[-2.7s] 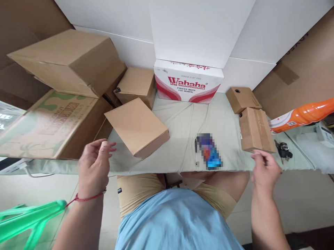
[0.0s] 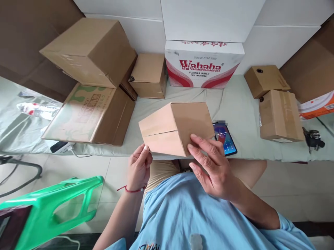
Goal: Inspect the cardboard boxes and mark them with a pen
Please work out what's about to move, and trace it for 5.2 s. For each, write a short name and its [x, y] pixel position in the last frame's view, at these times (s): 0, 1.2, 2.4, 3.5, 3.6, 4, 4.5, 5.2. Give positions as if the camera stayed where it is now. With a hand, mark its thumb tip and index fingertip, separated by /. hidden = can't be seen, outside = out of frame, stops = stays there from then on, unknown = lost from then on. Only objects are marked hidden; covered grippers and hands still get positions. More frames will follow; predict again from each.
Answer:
plain cardboard box with corner hole: [176, 129] [189, 133] [179, 127] [185, 142] [180, 142] [167, 139] [184, 126] [187, 121]
pen with black grip: [212, 139] [212, 139] [212, 139] [212, 139] [212, 139] [212, 139] [215, 142] [220, 147]
left hand: [149, 144]/[151, 151] [164, 158]/[160, 143] [149, 142]/[145, 161] unknown
right hand: [193, 164]/[190, 144] [214, 150]/[213, 135] [209, 144]/[204, 134] [209, 158]/[208, 147] [203, 162]/[203, 151] [192, 154]/[192, 160] [214, 145]/[213, 142] [216, 147]/[212, 143]

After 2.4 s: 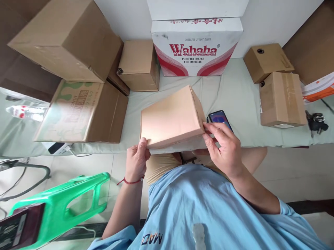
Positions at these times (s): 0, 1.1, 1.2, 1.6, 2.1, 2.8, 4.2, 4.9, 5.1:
plain cardboard box with corner hole: [172, 119] [182, 135] [176, 135] [161, 133] [176, 118] [180, 112] [181, 107] stops
pen with black grip: [204, 132] [204, 132] [204, 132] [204, 132] [210, 134] [217, 136] [225, 104] [229, 107] [231, 108]
right hand: [205, 135]/[200, 124] [207, 149]/[206, 138] [202, 153]/[202, 142] [191, 146]/[191, 152] [213, 136]/[212, 133] [215, 138]/[210, 133] [212, 108]/[214, 108] [209, 113]/[211, 116] [210, 116]/[212, 120]

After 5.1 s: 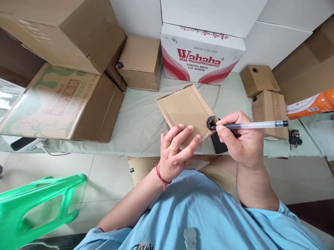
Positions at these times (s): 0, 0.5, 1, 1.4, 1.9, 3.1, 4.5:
plain cardboard box with corner hole: [185, 113] [179, 118] [159, 121] [145, 114] [147, 114] [247, 82] [246, 81]
pen with black grip: [250, 125] [244, 131] hidden hidden hidden [195, 144] [195, 144]
left hand: [191, 144]/[203, 137] [183, 147]/[190, 144] [135, 148]/[117, 146] [130, 138]/[138, 136] [147, 129]/[142, 130] [159, 137]/[156, 134] [152, 103]/[128, 90]
right hand: [217, 126]/[218, 130] [229, 122]/[225, 119] [199, 132]/[196, 122] [177, 132]/[178, 114] [184, 139]/[181, 125] [259, 91]/[253, 93] [280, 143]/[278, 148]

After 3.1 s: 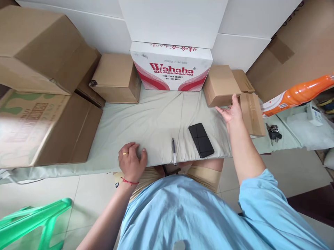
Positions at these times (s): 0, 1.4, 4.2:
cardboard box with torn taped seam: [44, 50] [44, 50] [141, 136]
left hand: [142, 149]/[139, 146] [130, 117]/[104, 107] [128, 166]/[123, 161]
right hand: [233, 93]/[230, 96] [260, 141]/[260, 145] [248, 140]/[252, 140]

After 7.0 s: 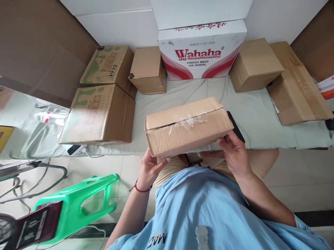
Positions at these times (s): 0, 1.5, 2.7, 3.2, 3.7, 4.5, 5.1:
cardboard box with torn taped seam: [188, 127] [200, 139] [198, 132] [181, 131] [185, 126] [188, 119] [191, 119]
pen with black grip: [207, 134] [207, 134] [207, 134] [207, 134] [201, 129] [181, 114] [189, 119]
left hand: [169, 159]/[162, 147] [157, 162]/[156, 150] [169, 146]/[172, 144] [176, 168]/[151, 137] [178, 163]/[154, 103] [181, 146]/[180, 137] [181, 144]/[179, 132]
right hand: [218, 138]/[216, 129] [231, 141]/[234, 138] [221, 147]/[218, 118] [212, 135]/[204, 128] [209, 147]/[210, 145] [169, 118]/[172, 125] [174, 123]/[174, 129]

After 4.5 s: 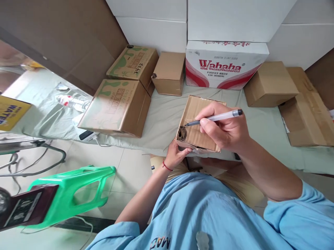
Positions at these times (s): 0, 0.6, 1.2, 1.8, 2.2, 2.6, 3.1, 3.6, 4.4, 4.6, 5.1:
cardboard box with torn taped seam: [200, 124] [203, 124] [203, 123] [200, 125] [209, 123] [310, 117] [276, 117] [284, 118] stops
plain cardboard box with dark corner spot: [169, 73] [169, 73] [169, 73] [169, 73] [169, 73] [169, 73] [169, 73] [169, 73] [171, 71] [171, 74] [179, 125]
pen with black grip: [214, 118] [217, 125] [211, 134] stops
left hand: [193, 148]/[190, 140] [193, 147]/[190, 135] [193, 148]/[190, 139] [191, 150]/[188, 140] [193, 154]/[192, 141] [265, 197]/[285, 159] [296, 178]/[314, 157] [277, 154]/[279, 139] [184, 85]/[157, 61] [181, 90]/[155, 65] [178, 156]/[153, 128]
right hand: [199, 121]/[198, 127] [201, 125]/[200, 131] [198, 136]/[195, 141] unknown

